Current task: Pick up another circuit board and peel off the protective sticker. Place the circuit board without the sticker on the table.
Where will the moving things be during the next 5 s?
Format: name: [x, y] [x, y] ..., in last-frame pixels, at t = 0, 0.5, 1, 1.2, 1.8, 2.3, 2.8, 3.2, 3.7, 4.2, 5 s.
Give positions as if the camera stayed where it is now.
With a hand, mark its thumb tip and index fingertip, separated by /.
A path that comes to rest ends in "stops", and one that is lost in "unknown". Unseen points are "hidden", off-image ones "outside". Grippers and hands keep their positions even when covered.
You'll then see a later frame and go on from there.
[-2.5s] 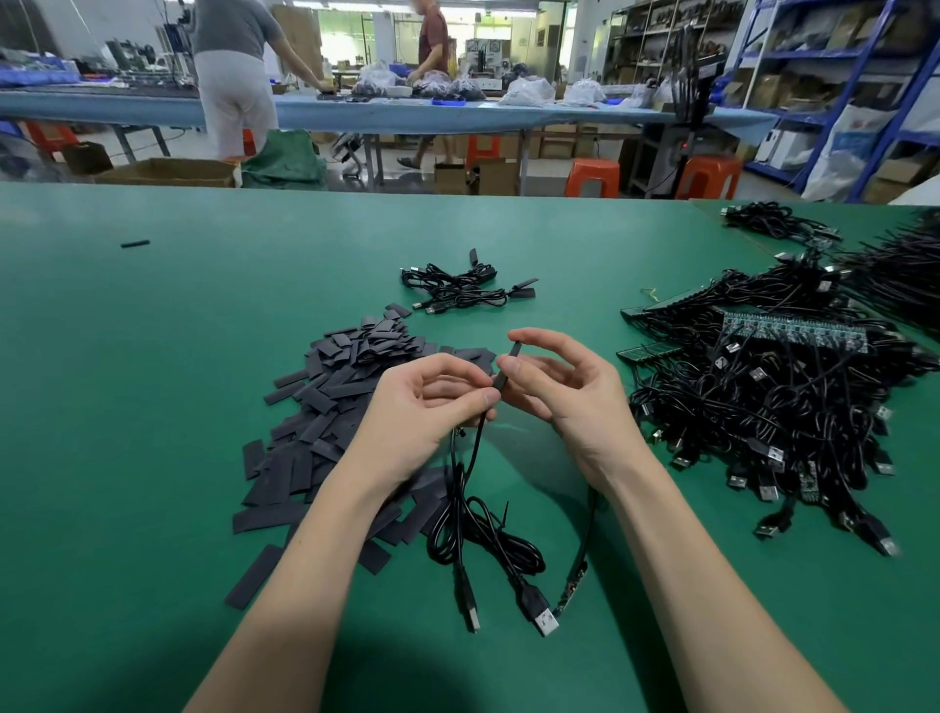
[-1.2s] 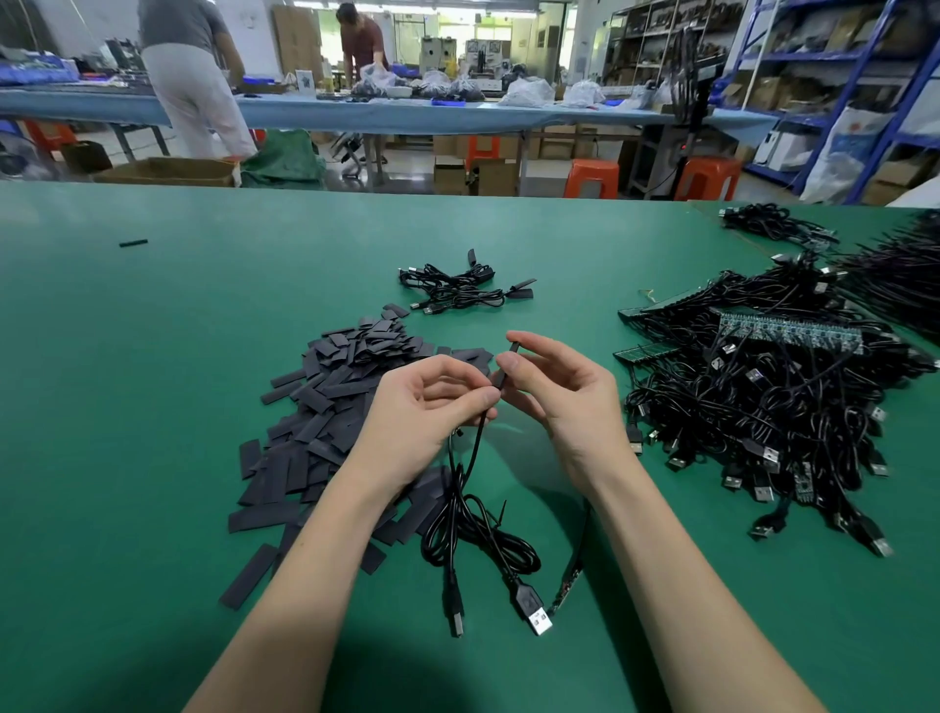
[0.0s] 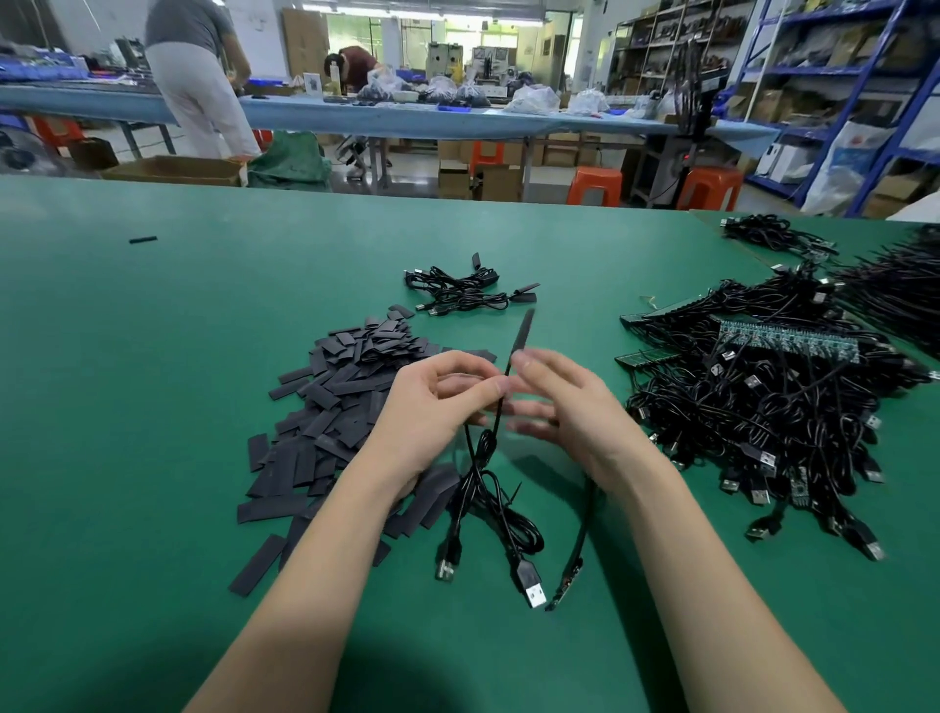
coiled black USB cable: [476, 468] [504, 413] [526, 359] [515, 296] [502, 310] stops
flat black sleeve: [523, 331] [578, 296] [569, 273] [577, 240] [552, 288] stops
coiled black USB cable: [510, 522] [508, 500] [495, 500] [495, 501] [492, 495] [486, 495] stops
flat black sleeve: hidden hidden hidden hidden hidden hidden [489, 388] [541, 376] [535, 369] [542, 354] [546, 372]
left hand: [505, 385]/[501, 381] [476, 402]/[474, 398] [461, 407]/[464, 389] [457, 405]/[454, 387] [468, 398]/[459, 380] [463, 376]/[464, 370] [473, 390]/[466, 383] [490, 397]/[491, 389] [504, 395]/[506, 389] [497, 387]/[502, 380] [502, 395]/[513, 389]
right hand: [513, 364]/[505, 355] [510, 388]/[509, 382] [543, 324]/[547, 328] [534, 272]/[539, 277] [496, 362]/[493, 373] [473, 393]/[469, 373] [490, 395]/[485, 389] [526, 377]/[526, 370] [520, 365]/[520, 362] [526, 357]/[529, 347] [538, 377]/[530, 373]

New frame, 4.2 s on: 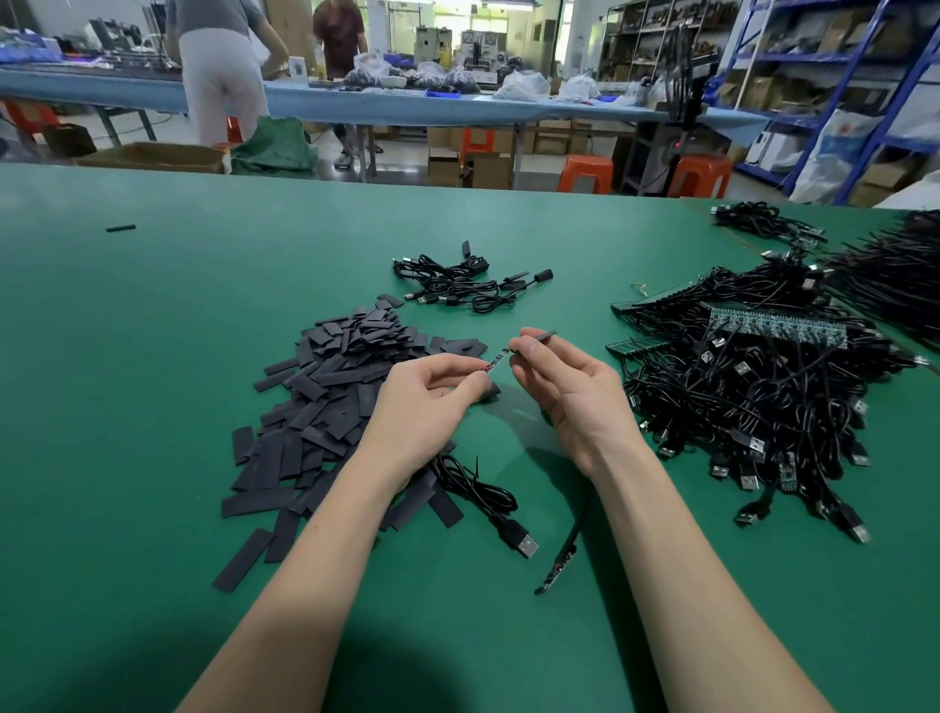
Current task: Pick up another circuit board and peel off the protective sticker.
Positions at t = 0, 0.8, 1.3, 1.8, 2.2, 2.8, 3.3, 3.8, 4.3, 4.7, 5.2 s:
flat black sleeve: [532, 343] [536, 361] [533, 352] [546, 348] [534, 349] [521, 355] [525, 355] [522, 357] [504, 338] stops
left hand: [486, 377]/[492, 369] [491, 384]/[503, 378] [493, 380]/[484, 380] [502, 376]/[496, 377] [511, 373]/[507, 373] [506, 380]/[503, 369] [508, 382]/[504, 380] [501, 382]/[495, 378] [490, 370]/[485, 354] [486, 369]/[478, 359] [485, 370]/[474, 358]
right hand: [516, 346]/[519, 335] [528, 365]/[520, 362] [520, 360]/[518, 353] [536, 351]/[529, 343] [526, 350]/[517, 346] [513, 360]/[503, 355] [519, 358]/[508, 356] [511, 365]/[499, 363] [497, 342]/[510, 311] [490, 342]/[502, 311] [502, 338]/[506, 324]

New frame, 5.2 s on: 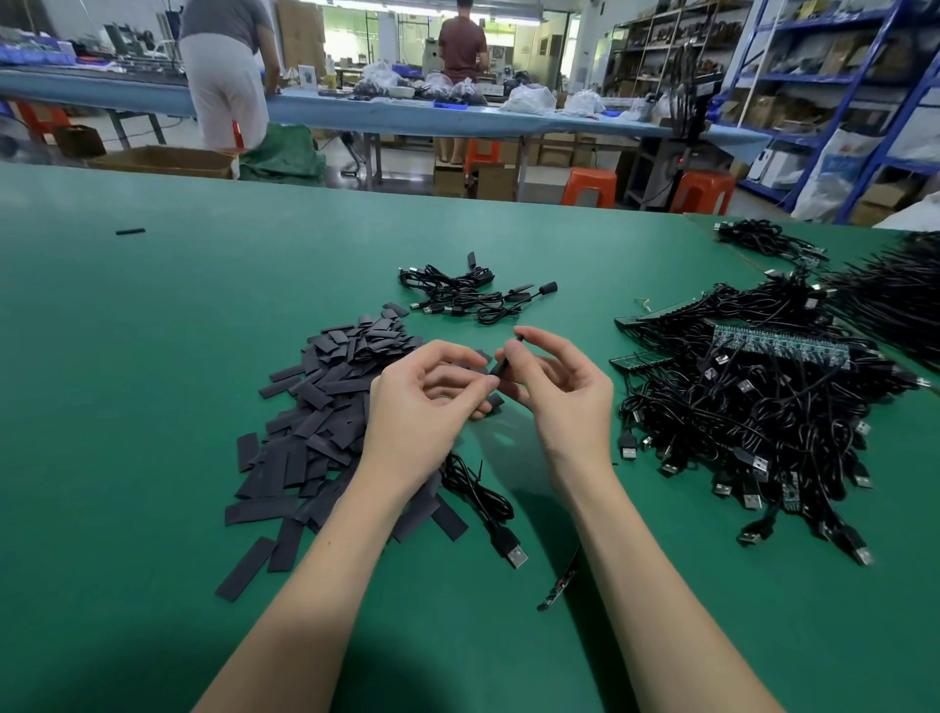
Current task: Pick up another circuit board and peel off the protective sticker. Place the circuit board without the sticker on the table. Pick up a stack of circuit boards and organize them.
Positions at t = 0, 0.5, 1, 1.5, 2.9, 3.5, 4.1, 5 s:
coiled black USB cable: [477, 494] [482, 485] [484, 482] [488, 476] [479, 297] stops
flat black sleeve: [508, 356] [526, 359] [531, 355] [539, 343] [555, 308] stops
green circuit board panel with attached cables: [781, 347] [781, 347] [781, 347] [781, 347] [781, 347] [781, 347] [683, 357] [648, 364]
left hand: [491, 382]/[480, 370] [504, 395]/[492, 392] [499, 387]/[491, 401] [500, 374]/[502, 382] [563, 386]/[564, 401] [591, 405]/[583, 426] [707, 531]/[685, 517] [706, 480]/[675, 511]
right hand: [508, 351]/[513, 337] [537, 342]/[539, 339] [564, 362]/[538, 397] [546, 369]/[539, 405] [562, 397]/[574, 434] [643, 386]/[717, 375] [634, 401]/[654, 401] [646, 353]/[647, 353]

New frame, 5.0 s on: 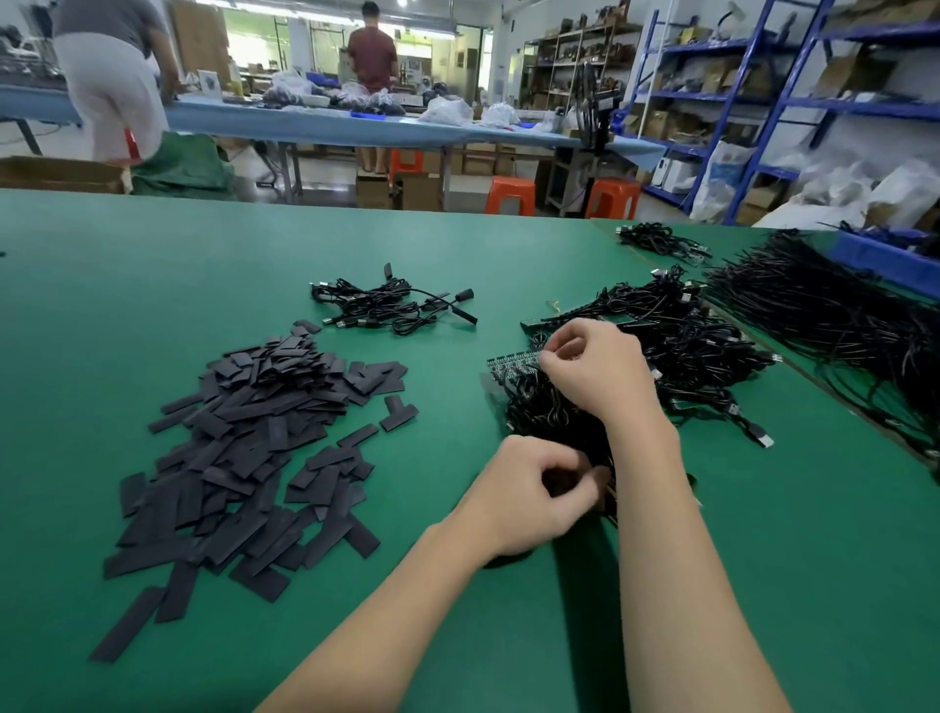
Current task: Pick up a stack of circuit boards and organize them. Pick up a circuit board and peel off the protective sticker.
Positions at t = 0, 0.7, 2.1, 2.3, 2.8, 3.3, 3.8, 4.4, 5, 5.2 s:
green circuit board panel with attached cables: [546, 363] [515, 314] [386, 205] [392, 232] [401, 338] [381, 369] [323, 412] [316, 425] [325, 422] [315, 452]
coiled black USB cable: hidden hidden hidden hidden hidden hidden hidden [414, 495] [447, 483] [474, 484]
left hand: [599, 467]/[577, 498] [492, 348]/[482, 365] [362, 219]/[384, 234] [370, 232]/[364, 252] [390, 342]/[391, 350] [375, 367]/[375, 370] [396, 319]/[381, 388] [386, 326]/[379, 401] [397, 326]/[399, 401] [406, 360]/[400, 426]
right hand: [546, 353]/[547, 353] [535, 332]/[522, 329] [514, 398]/[502, 388] [510, 398]/[503, 402] [494, 331]/[439, 383] [450, 345]/[447, 351] [419, 376]/[417, 379] [403, 394]/[400, 391] [416, 372]/[425, 379] [471, 332]/[469, 327]

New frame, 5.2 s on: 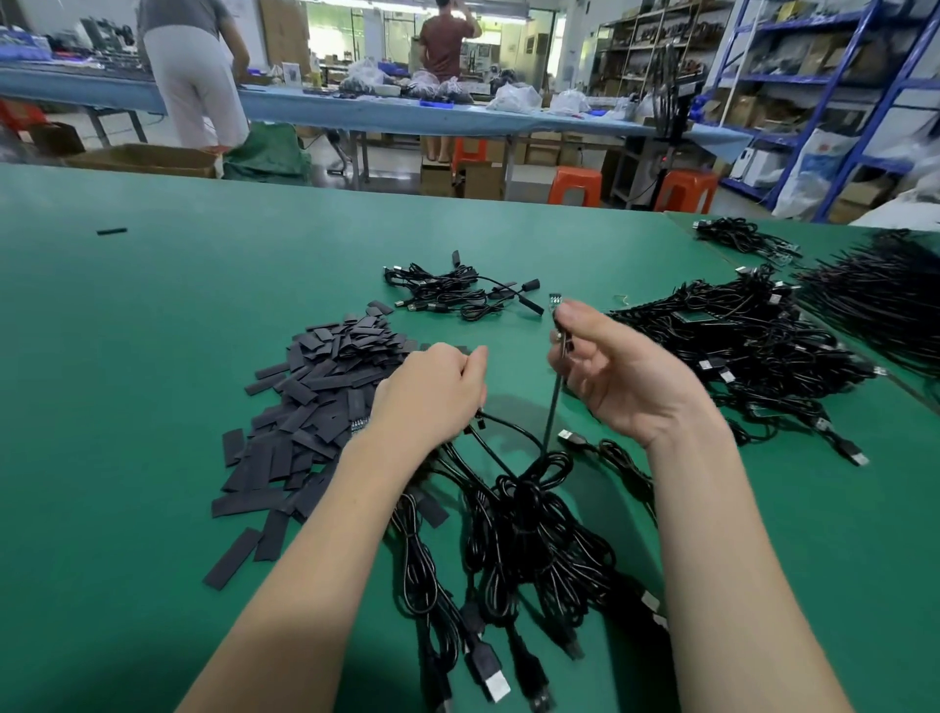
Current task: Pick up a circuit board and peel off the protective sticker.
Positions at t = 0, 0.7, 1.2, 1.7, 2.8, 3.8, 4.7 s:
green circuit board panel with attached cables: [414, 419] [441, 445] stops
coiled black USB cable: [545, 469] [557, 482] [539, 491] [520, 499] [544, 486] stops
flat black sleeve: hidden hidden [433, 355] [420, 334] [543, 328] [535, 355] [531, 364]
left hand: [480, 344]/[470, 407] [504, 343]/[511, 352] [496, 386]/[489, 386] [490, 390]/[486, 381] [500, 383]/[505, 374] [505, 384]/[516, 376] [513, 387]/[502, 379]
right hand: [553, 319]/[549, 315] [510, 329]/[520, 322] [447, 339]/[434, 340] [421, 344]/[419, 333] [537, 331]/[534, 325] [533, 364]/[525, 353] [526, 369]/[520, 367]

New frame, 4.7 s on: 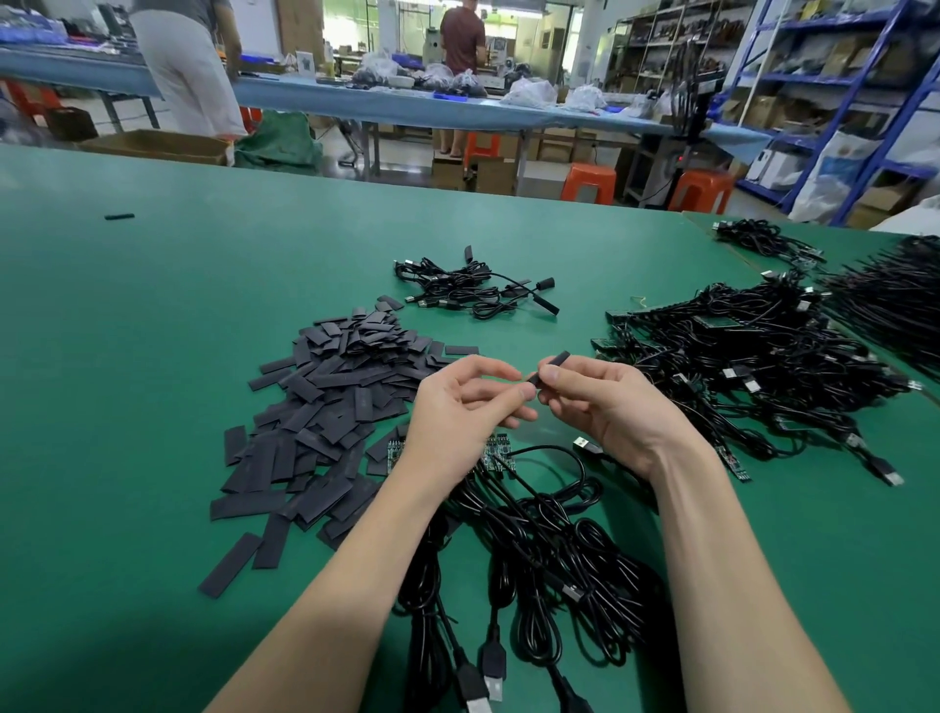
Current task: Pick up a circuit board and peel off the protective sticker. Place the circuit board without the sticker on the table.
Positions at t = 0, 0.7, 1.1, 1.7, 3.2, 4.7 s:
green circuit board panel with attached cables: [452, 454] [452, 454] [452, 454] [452, 454] [452, 454] [449, 434]
coiled black USB cable: [566, 495] [566, 495] [566, 493] [566, 494] [462, 303] [471, 306]
flat black sleeve: [549, 369] [541, 356] [535, 354] [528, 347] hidden [553, 326]
left hand: [529, 392]/[517, 383] [523, 387]/[517, 388] [518, 384]/[513, 384] [513, 378]/[508, 378] [460, 382]/[472, 380] [493, 347]/[458, 418]
right hand: [544, 374]/[537, 371] [541, 363]/[539, 329] [535, 361]/[532, 327] [524, 346]/[526, 317] [492, 274]/[502, 287] [487, 423]/[492, 414]

